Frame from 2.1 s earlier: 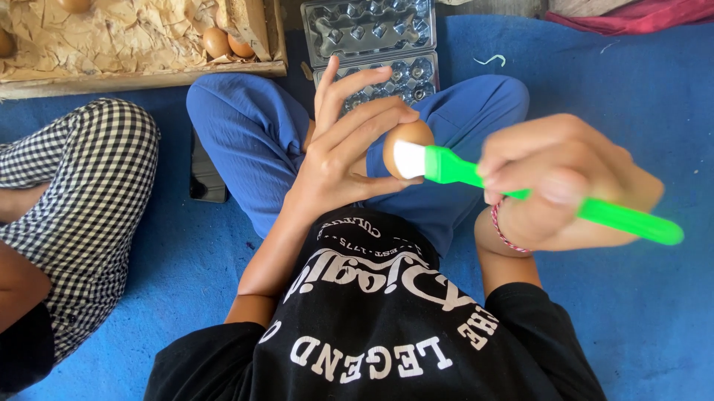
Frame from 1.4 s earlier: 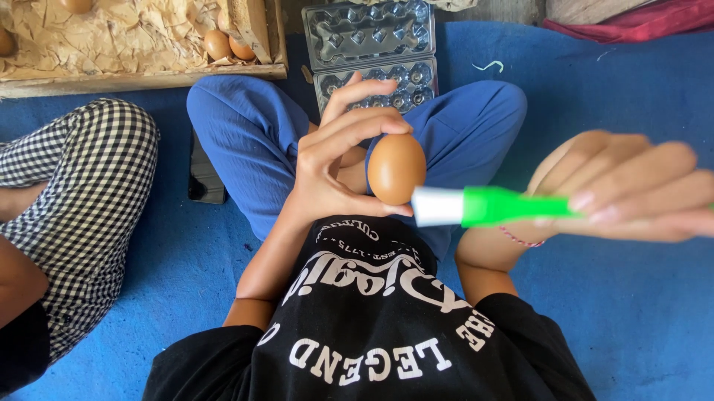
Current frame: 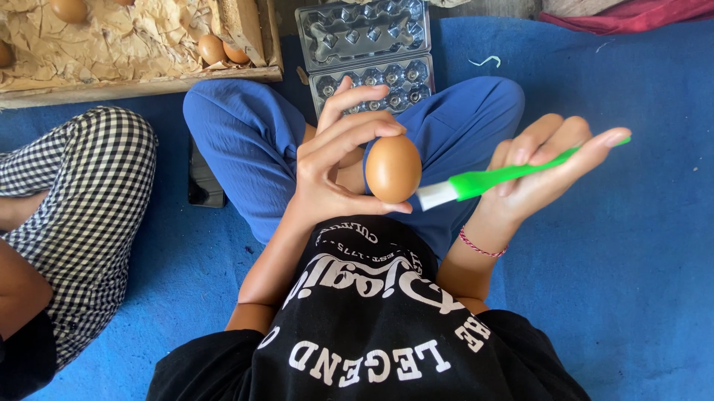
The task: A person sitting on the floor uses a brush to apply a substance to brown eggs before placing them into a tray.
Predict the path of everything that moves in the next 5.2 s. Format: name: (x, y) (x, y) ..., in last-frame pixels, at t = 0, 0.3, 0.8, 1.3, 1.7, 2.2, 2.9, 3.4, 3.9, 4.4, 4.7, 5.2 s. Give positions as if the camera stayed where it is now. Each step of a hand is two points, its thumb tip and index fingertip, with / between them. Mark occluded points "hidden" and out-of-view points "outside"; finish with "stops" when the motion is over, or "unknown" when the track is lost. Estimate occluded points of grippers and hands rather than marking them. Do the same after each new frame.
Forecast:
green brush with white bristles: (524, 169) (534, 159) (546, 141) (464, 159) (420, 183) (423, 183) (517, 194) (456, 149) (445, 125) (460, 123) (475, 117) (505, 129)
left hand: (415, 201)/(398, 134) (415, 200)/(400, 134) (407, 198)/(394, 132) (407, 194)/(396, 130) (406, 189)/(397, 136) (400, 185)/(395, 131) (396, 206)/(388, 131) (407, 222)/(393, 139) (409, 222)/(394, 135) (411, 209)/(400, 134) stops
right hand: (624, 151)/(551, 164) (633, 139)/(561, 155) (646, 140)/(549, 136) (427, 175)/(431, 170) (365, 190)/(403, 185) (365, 164)/(420, 176) (624, 186)/(551, 188) (519, 104)/(489, 125) (488, 96)/(463, 115) (514, 84)/(486, 111) (547, 69)/(502, 104) (593, 83)/(531, 114)

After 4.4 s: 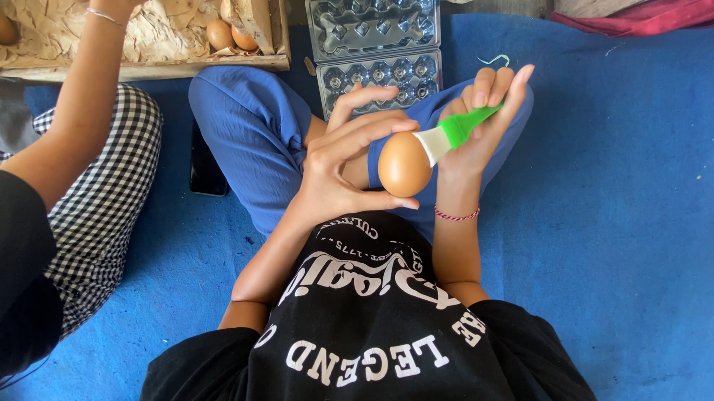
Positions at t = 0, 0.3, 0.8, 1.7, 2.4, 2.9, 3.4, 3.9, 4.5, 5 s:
brown egg: (405, 164) (406, 166) (410, 167) (413, 167) (414, 166) (419, 161) (414, 169) (415, 159) (413, 135) (415, 125)
green brush with white bristles: (472, 119) (489, 114) (520, 127) (541, 124) (506, 150) (492, 205) (553, 205) (543, 183) (507, 166) (494, 208)
left hand: (418, 205)/(413, 128) (418, 204)/(416, 131) (420, 204)/(419, 133) (424, 199)/(421, 130) (424, 201)/(421, 131) (426, 193)/(427, 132) (424, 206)/(423, 138) (425, 193)/(421, 127) (429, 164)/(411, 97) (430, 157)/(415, 92)
right hand: (530, 81)/(499, 109) (567, 67)/(518, 102) (615, 83)/(547, 113) (638, 90)/(559, 117) (577, 134)/(532, 149) (536, 222)/(479, 203) (664, 239)/(581, 202) (642, 202)/(579, 183) (514, 179)/(503, 158) (514, 244)/(498, 209)

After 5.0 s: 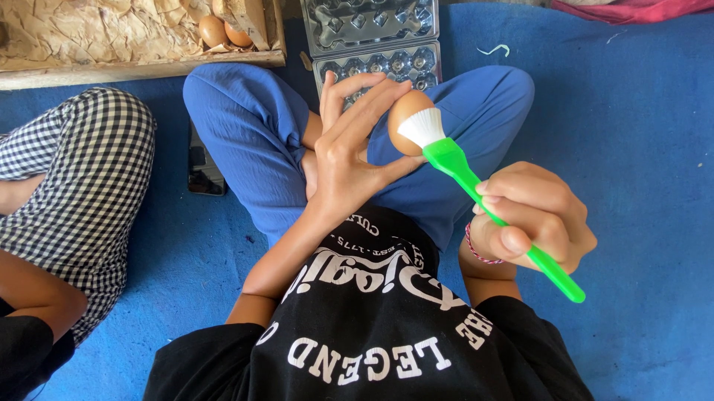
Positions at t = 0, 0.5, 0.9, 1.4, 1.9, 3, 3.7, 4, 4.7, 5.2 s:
brown egg: (413, 121) (413, 118) (424, 140) (415, 132) (424, 163) (406, 163) (399, 155) (405, 150) (395, 148) (406, 164)
green brush with white bristles: (493, 206) (493, 222) (537, 204) (513, 249) (528, 112) (527, 31) (369, 175) (423, 124) (486, 157) (501, 123)
left hand: (428, 153)/(412, 88) (425, 149)/(411, 83) (440, 175)/(427, 103) (419, 160)/(415, 96) (421, 196)/(430, 129) (420, 201)/(413, 125) (416, 190)/(403, 122) (425, 175)/(400, 99) (421, 174)/(400, 111) (415, 186)/(411, 129)
right hand: (514, 243)/(497, 206) (519, 248)/(500, 222) (589, 230)/(569, 201) (558, 272)/(522, 249) (575, 74)/(525, 102) outside/(573, 12) (437, 138)/(407, 128) (425, 163)/(389, 125) (459, 149)/(461, 148) (477, 158)/(488, 144)

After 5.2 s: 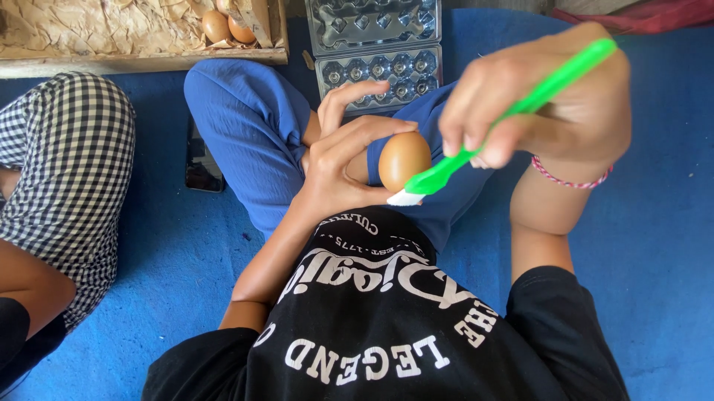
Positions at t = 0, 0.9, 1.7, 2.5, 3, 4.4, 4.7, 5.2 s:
brown egg: (405, 163) (397, 169) (396, 171) (397, 173) (398, 153) (392, 151) (396, 157) (388, 156)
green brush with white bristles: (502, 123) (485, 95) (484, 58) (520, 105) (548, 73) (485, 68) (506, 103) (558, 111)
left hand: (414, 184)/(412, 128) (413, 197)/(405, 136) (410, 206)/(400, 136) (416, 218)/(413, 134) (411, 190)/(405, 119) (409, 187)/(396, 118) (412, 196)/(404, 121) (407, 202)/(398, 119)
right hand: (478, 157)/(489, 143) (524, 48)/(493, 77) outside/(539, 17) (612, 87)/(557, 81) outside/(616, 22) (574, 2)/(512, 51) (574, 89)/(506, 102) (655, 109)/(571, 109)

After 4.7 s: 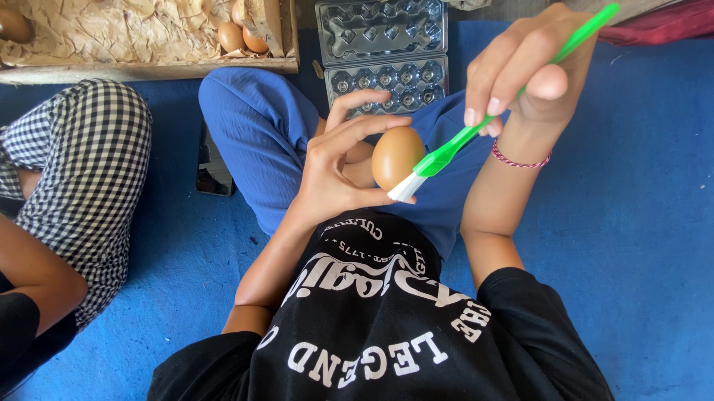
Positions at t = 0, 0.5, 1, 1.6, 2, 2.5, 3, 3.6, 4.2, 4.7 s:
brown egg: (398, 159) (390, 158) (384, 160) (393, 153) (392, 140) (368, 134) (372, 101) (390, 117) (436, 111) (444, 73)
green brush with white bristles: (502, 106) (552, 113) (545, 97) (564, 91) (541, 80) (496, 76) (495, 132) (485, 136) (469, 95) (496, 100)
left hand: (414, 198)/(405, 125) (409, 203)/(399, 123) (406, 210)/(400, 123) (414, 190)/(402, 119) (399, 173)/(396, 96) (354, 99)/(392, 75) (346, 96)/(381, 58) (410, 153)/(376, 71) (329, 107)/(352, 105) (336, 151)/(333, 142)
right hand: (564, 90)/(502, 105) (643, 109)/(565, 111) (660, 85)/(586, 84) (680, 66)/(593, 75) (647, 33)/(563, 66) (560, 18)/(499, 68) (571, 114)/(495, 124) (420, 146)/(447, 75) (397, 152)/(456, 77) (401, 89)/(472, 46)

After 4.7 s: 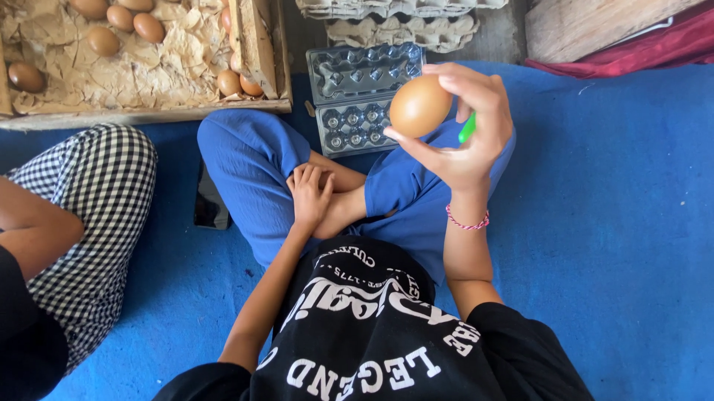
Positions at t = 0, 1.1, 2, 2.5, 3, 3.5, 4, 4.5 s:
brown egg: (421, 106) (465, 88) hidden hidden outside outside outside outside
green brush with white bristles: (469, 127) (465, 105) hidden hidden outside outside outside outside
right hand: (385, 121)/(441, 83) (433, 110)/(471, 57) unknown

